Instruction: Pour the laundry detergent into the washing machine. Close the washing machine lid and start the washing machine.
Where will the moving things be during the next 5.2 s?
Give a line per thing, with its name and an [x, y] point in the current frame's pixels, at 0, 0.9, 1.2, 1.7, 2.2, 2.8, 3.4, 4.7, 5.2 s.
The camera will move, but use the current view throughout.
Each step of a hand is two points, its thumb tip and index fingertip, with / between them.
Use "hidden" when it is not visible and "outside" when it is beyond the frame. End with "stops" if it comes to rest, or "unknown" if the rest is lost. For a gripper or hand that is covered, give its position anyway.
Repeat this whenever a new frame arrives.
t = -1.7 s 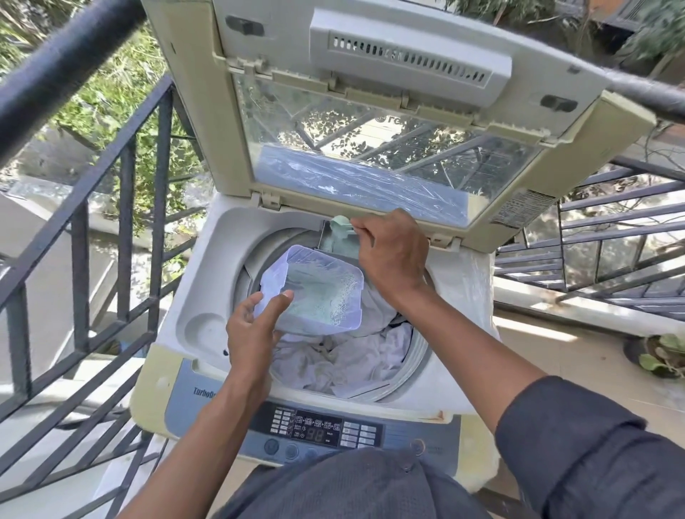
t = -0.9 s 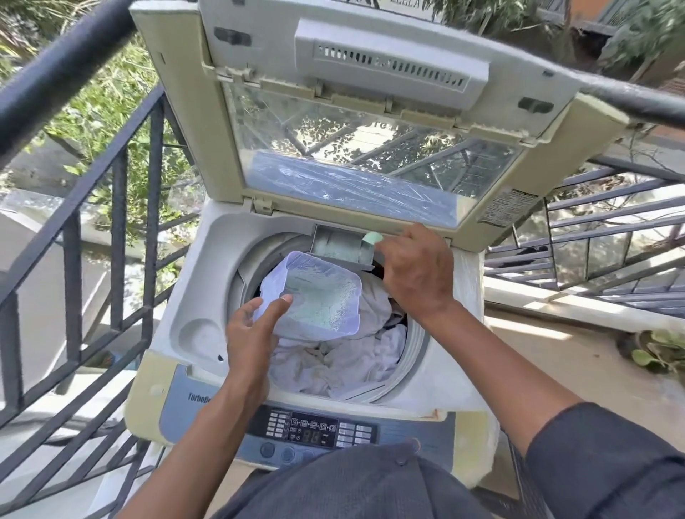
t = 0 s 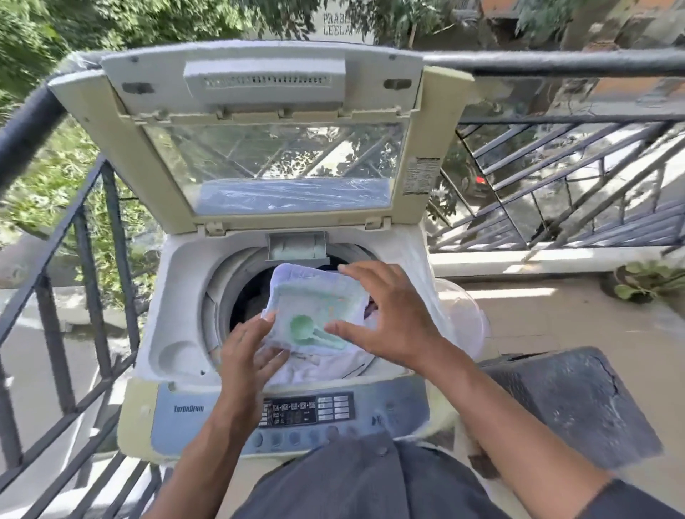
translucent plastic detergent tub: [316, 309] [546, 303] [591, 341] [591, 394] [592, 398] [600, 399] stops
left hand: [280, 320]/[282, 316] [539, 281]/[518, 278] [631, 338]/[584, 317] [630, 399]/[603, 372] [601, 396]/[589, 374] [560, 326]/[559, 322] [383, 285]/[394, 276] [252, 231]/[276, 254] [255, 217]/[274, 235]
right hand: [327, 324]/[342, 268] [560, 345]/[623, 283] [604, 375]/[662, 339] [594, 415]/[643, 405] [598, 423]/[650, 409] [592, 352]/[609, 339] [413, 289]/[412, 279] [304, 267]/[301, 249] [302, 252]/[302, 233]

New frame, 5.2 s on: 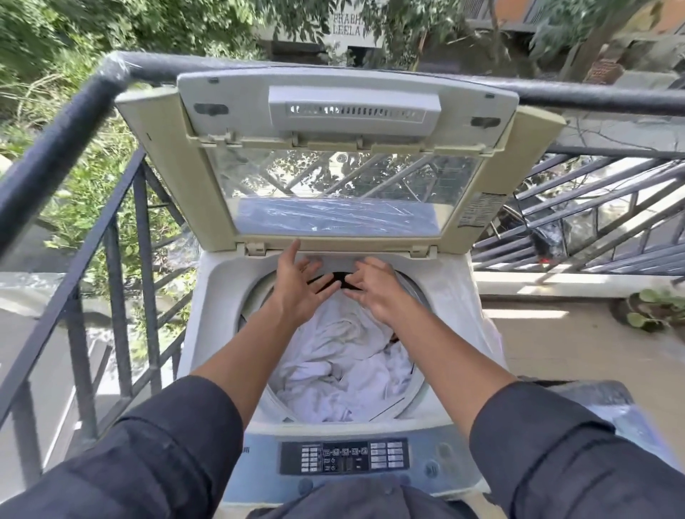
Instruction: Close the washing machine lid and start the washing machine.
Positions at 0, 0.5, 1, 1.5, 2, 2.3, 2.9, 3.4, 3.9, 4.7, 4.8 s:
washing machine lid with window: [337, 173] [337, 173] [350, 175] [347, 166] [343, 197] [344, 229] [343, 311] [344, 318] stops
left hand: [304, 242]/[316, 258] [317, 250]/[325, 256] [349, 146]/[356, 110] [361, 87]/[334, 79] [366, 137]/[317, 152] [369, 242]/[326, 240] [358, 425]/[329, 403] [357, 461]/[328, 423] outside/[329, 405] [363, 509]/[332, 427] [365, 510]/[338, 433]
right hand: [350, 280]/[349, 259] [355, 262]/[358, 246] [373, 149]/[368, 127] [377, 87]/[394, 79] [378, 139]/[417, 153] [382, 245]/[404, 233] [366, 417]/[390, 396] [371, 450]/[380, 421] [374, 458]/[374, 401] [428, 504]/[436, 445] [440, 518]/[451, 458]

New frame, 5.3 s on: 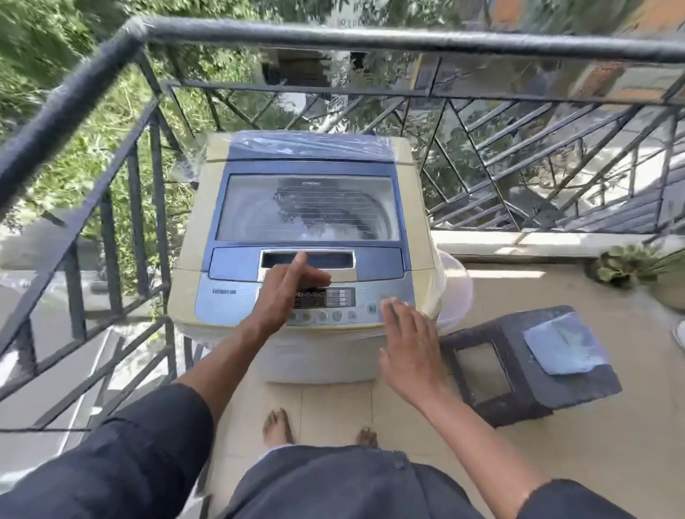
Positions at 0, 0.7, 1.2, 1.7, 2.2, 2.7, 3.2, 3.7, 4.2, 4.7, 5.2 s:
left hand: [303, 251]/[329, 279] [299, 254]/[328, 285] [290, 245]/[325, 278] [293, 250]/[326, 280] stops
right hand: [388, 354]/[388, 306] [385, 345]/[384, 305] [388, 333]/[382, 304] [383, 357]/[379, 301] [365, 357]/[368, 305] [343, 366]/[334, 321] [322, 366]/[309, 316] [311, 361]/[295, 308] [317, 358]/[295, 312] [329, 364]/[304, 313] [353, 369]/[335, 312]

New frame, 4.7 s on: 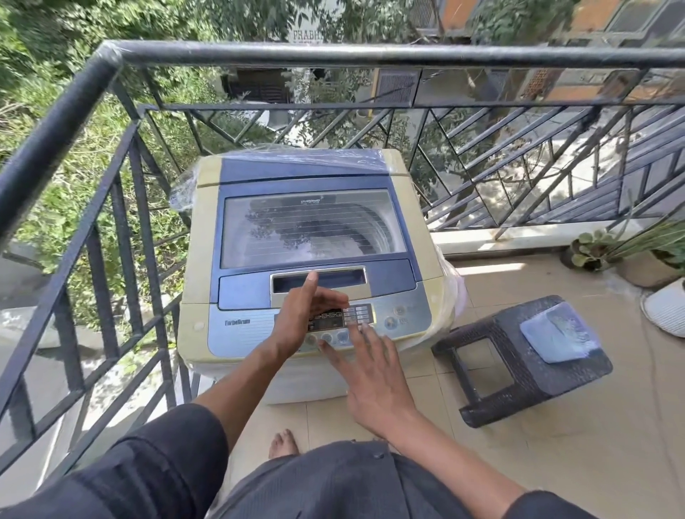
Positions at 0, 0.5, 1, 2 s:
right hand: [355, 386]/[325, 337] [379, 387]/[357, 332] [397, 380]/[397, 322] [398, 377]/[395, 323]

